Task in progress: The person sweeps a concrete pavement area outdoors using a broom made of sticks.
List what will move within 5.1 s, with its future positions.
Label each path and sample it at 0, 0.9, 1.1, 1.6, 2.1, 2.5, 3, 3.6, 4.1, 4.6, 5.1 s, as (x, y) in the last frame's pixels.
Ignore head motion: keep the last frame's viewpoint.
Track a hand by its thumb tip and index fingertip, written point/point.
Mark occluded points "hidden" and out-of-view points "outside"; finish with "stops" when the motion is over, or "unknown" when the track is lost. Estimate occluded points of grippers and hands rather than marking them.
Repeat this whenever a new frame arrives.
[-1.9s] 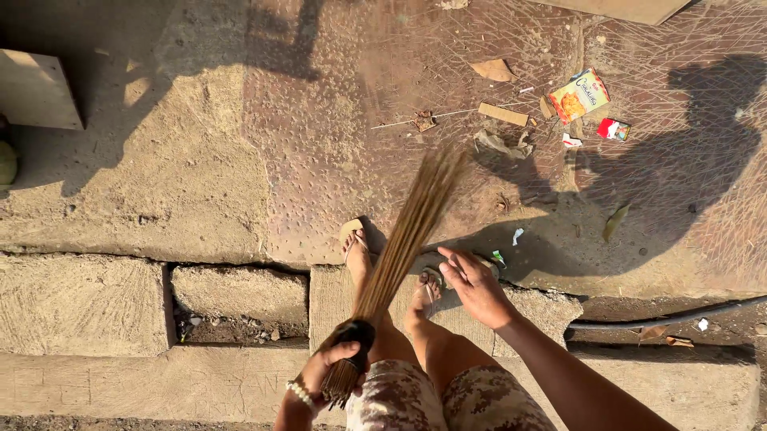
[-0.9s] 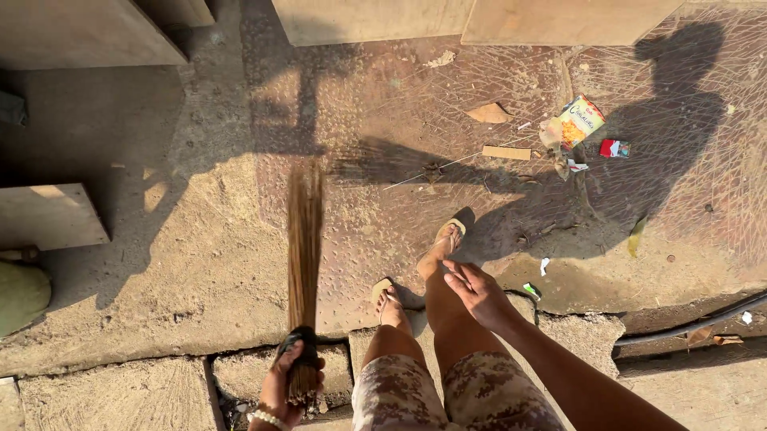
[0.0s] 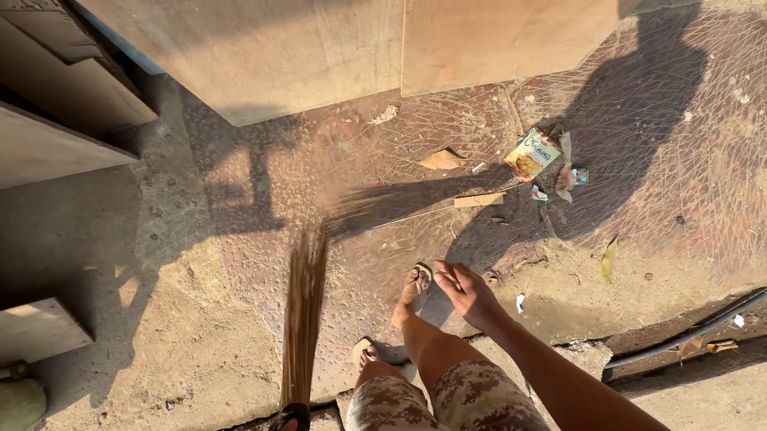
stick broom: (302, 335) (254, 304) (411, 219) (228, 255) (390, 210) (220, 191) (382, 170) (525, 127) (347, 132) (568, 102) (509, 117)
yellow snack packet: (532, 154) (532, 154) (532, 154) (532, 154) (532, 154) (532, 154) (532, 154) (579, 143) (696, 145) stops
broad brown dry leaf: (441, 159) (441, 159) (441, 159) (441, 159) (441, 159) (441, 159) (441, 159) (441, 159) (441, 159) (656, 30) (682, 42)
long thin stick: (449, 206) (449, 206) (449, 206) (449, 206) (449, 206) (449, 206) (472, 84) (560, 61) stops
left hand: (307, 376)/(312, 382) (278, 317)/(286, 322) (424, 257)/(426, 268) (224, 298)/(232, 299) (335, 261)/(341, 262) (227, 205)/(234, 216) (326, 212)/(326, 209) (494, 158)/(488, 177) (376, 165)/(366, 176) (500, 157)/(486, 153) (526, 147)/(506, 148)
right hand: (439, 274)/(437, 261) (445, 249)/(443, 238) (446, 249)/(446, 240) (413, 223)/(416, 212) (406, 226)/(407, 214) (429, 193)/(431, 183) (454, 164)/(455, 157) (502, 153)/(506, 144) (527, 137)/(529, 130) (542, 145)/(551, 136) (580, 126)/(578, 129)

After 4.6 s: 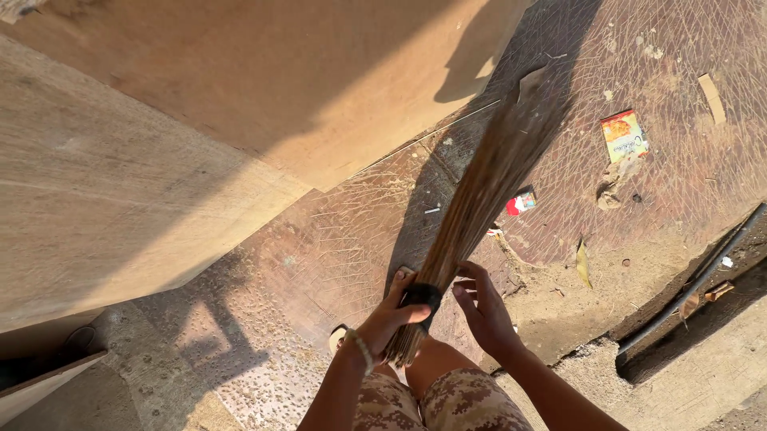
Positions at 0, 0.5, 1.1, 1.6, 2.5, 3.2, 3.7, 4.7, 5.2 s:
stick broom: (467, 215) (423, 226) (301, 340) (491, 212) (223, 373) (232, 340) (338, 273) (534, 153) (462, 186)
broad brown dry leaf: (530, 83) (583, 61) stops
left hand: (419, 317)/(412, 286) (448, 262)/(434, 251) (318, 383)/(317, 376) (475, 263)/(478, 268) (235, 430)/(235, 417) outside/(187, 419) (331, 350)/(312, 307) (520, 220)/(491, 194) (481, 235)/(452, 219)
right hand: (454, 290)/(462, 265) (484, 254)/(487, 239) (474, 254)/(474, 242) (512, 249)/(505, 236) (408, 278)/(413, 260) (321, 289)/(329, 273) (350, 290)/(353, 277) (538, 222)/(539, 215) (533, 217)/(527, 213)

